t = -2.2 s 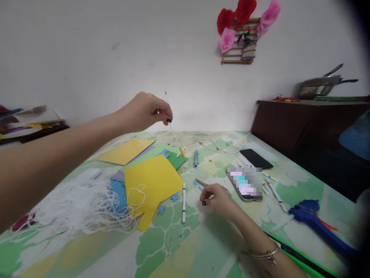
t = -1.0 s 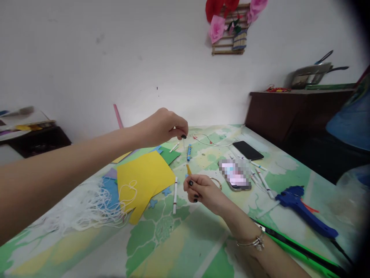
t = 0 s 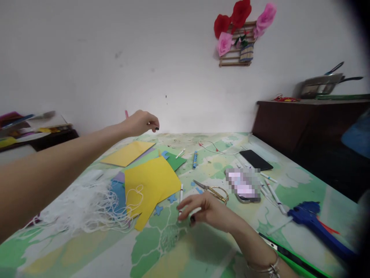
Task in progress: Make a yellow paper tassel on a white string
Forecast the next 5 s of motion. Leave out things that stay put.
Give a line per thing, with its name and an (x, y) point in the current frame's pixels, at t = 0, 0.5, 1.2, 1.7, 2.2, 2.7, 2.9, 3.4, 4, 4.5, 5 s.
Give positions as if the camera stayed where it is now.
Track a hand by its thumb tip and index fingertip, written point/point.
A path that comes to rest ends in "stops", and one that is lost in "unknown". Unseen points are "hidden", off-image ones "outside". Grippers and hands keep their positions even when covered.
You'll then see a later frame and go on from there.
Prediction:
yellow paper tassel on white string: (184, 164) (193, 182) (190, 188) (190, 192) (188, 194) (191, 195) (192, 195) (184, 196) (183, 198) stops
right hand: (189, 219)/(182, 221) (191, 198)/(191, 175) (191, 193)/(186, 188) (187, 193)/(184, 191) (187, 195)/(187, 193) (188, 199)/(186, 197) (187, 197)/(187, 196) (183, 195)/(182, 194) (181, 199)/(182, 200) (179, 202)/(180, 202) (180, 199)/(182, 202)

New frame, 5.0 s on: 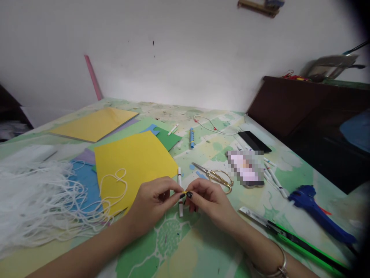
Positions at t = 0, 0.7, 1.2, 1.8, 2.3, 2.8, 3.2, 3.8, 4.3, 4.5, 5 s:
yellow paper tassel on white string: (186, 192) (185, 193) (188, 194) (187, 196) (187, 198) (186, 200) (186, 199) (188, 192) (188, 189) (187, 184) (195, 182)
left hand: (182, 193)/(184, 195) (180, 194)/(184, 195) (179, 195)/(183, 196) (181, 198)/(180, 204) (181, 201)/(178, 206) (180, 203)/(179, 208) (180, 203)/(181, 206) (182, 192)/(182, 195) (182, 192)/(183, 195) (175, 182)/(175, 185) (189, 163)/(193, 165)
right hand: (186, 193)/(187, 196) (186, 193)/(189, 198) (185, 198)/(186, 194) (185, 199)/(185, 196) (184, 201)/(184, 199) (183, 203)/(184, 201) (183, 202)/(183, 200) (185, 198)/(185, 193) (188, 193)/(187, 192) (193, 185)/(192, 183) (199, 179)/(196, 164)

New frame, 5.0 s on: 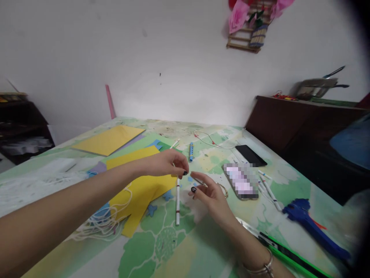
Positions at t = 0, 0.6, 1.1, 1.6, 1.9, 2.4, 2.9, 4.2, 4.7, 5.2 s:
yellow paper tassel on white string: (190, 191) (196, 195) (199, 196) (197, 196) (200, 196) (197, 197) (195, 199) (186, 190) stops
left hand: (184, 174)/(188, 175) (190, 180)/(192, 180) (178, 143)/(176, 143) (182, 165)/(183, 163) (197, 189)/(199, 186) (197, 182)/(195, 185) (192, 185)/(190, 186) (187, 177)/(183, 178) stops
right hand: (193, 189)/(191, 175) (192, 189)/(190, 190) (196, 191)/(193, 193) (196, 189)/(193, 190) (196, 186)/(194, 190) (195, 189)/(193, 191) (192, 192)/(189, 193) unknown

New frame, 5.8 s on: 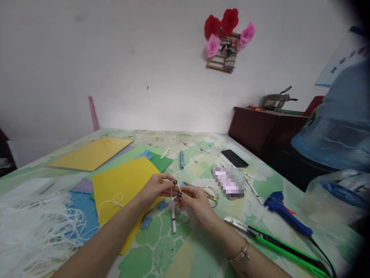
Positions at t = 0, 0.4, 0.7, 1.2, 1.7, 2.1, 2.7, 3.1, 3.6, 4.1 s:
yellow paper tassel on white string: (180, 190) (182, 191) (182, 192) (181, 194) (181, 196) (180, 197) (193, 182) (202, 172) (189, 171) (188, 163)
left hand: (179, 181)/(175, 182) (183, 191)/(179, 186) (183, 193)/(180, 187) (182, 195)/(180, 188) (181, 196)/(180, 188) (178, 190)/(178, 185) (181, 157)/(180, 157) (184, 153)/(184, 153) (186, 146)/(184, 145) (174, 141)/(173, 136)
right hand: (177, 193)/(174, 193) (177, 192)/(174, 198) (175, 194)/(172, 199) (177, 197)/(173, 201) (177, 198)/(174, 202) (177, 195)/(177, 203) (188, 184)/(187, 191) (197, 180)/(195, 182) (201, 178)/(198, 177) (196, 184)/(193, 182)

